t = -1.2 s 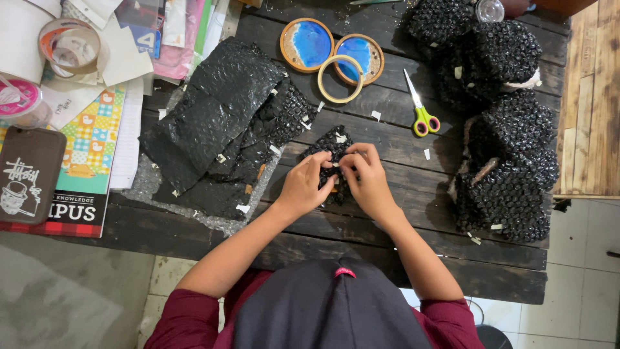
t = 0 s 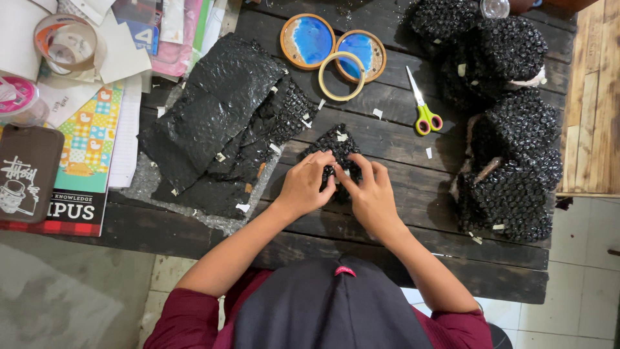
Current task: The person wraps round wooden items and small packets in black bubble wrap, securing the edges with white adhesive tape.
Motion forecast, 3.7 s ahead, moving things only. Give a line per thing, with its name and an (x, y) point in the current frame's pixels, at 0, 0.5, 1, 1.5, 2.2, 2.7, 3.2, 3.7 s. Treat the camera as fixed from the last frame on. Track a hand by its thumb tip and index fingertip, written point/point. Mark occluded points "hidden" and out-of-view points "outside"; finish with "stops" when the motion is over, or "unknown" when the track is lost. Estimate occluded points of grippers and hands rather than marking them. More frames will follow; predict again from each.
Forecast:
left hand: (330, 176)/(333, 160) (329, 175)/(333, 159) (334, 187)/(326, 169) (334, 189)/(328, 166) (332, 188)/(325, 170) (331, 186)/(326, 169) (331, 182)/(338, 164) (324, 169)/(315, 147)
right hand: (360, 178)/(338, 169) (340, 168)/(341, 172) (335, 173)/(329, 163) (332, 172)/(327, 164) (343, 162)/(342, 170) (345, 174)/(337, 173) (364, 179)/(346, 155) (360, 172)/(365, 161)

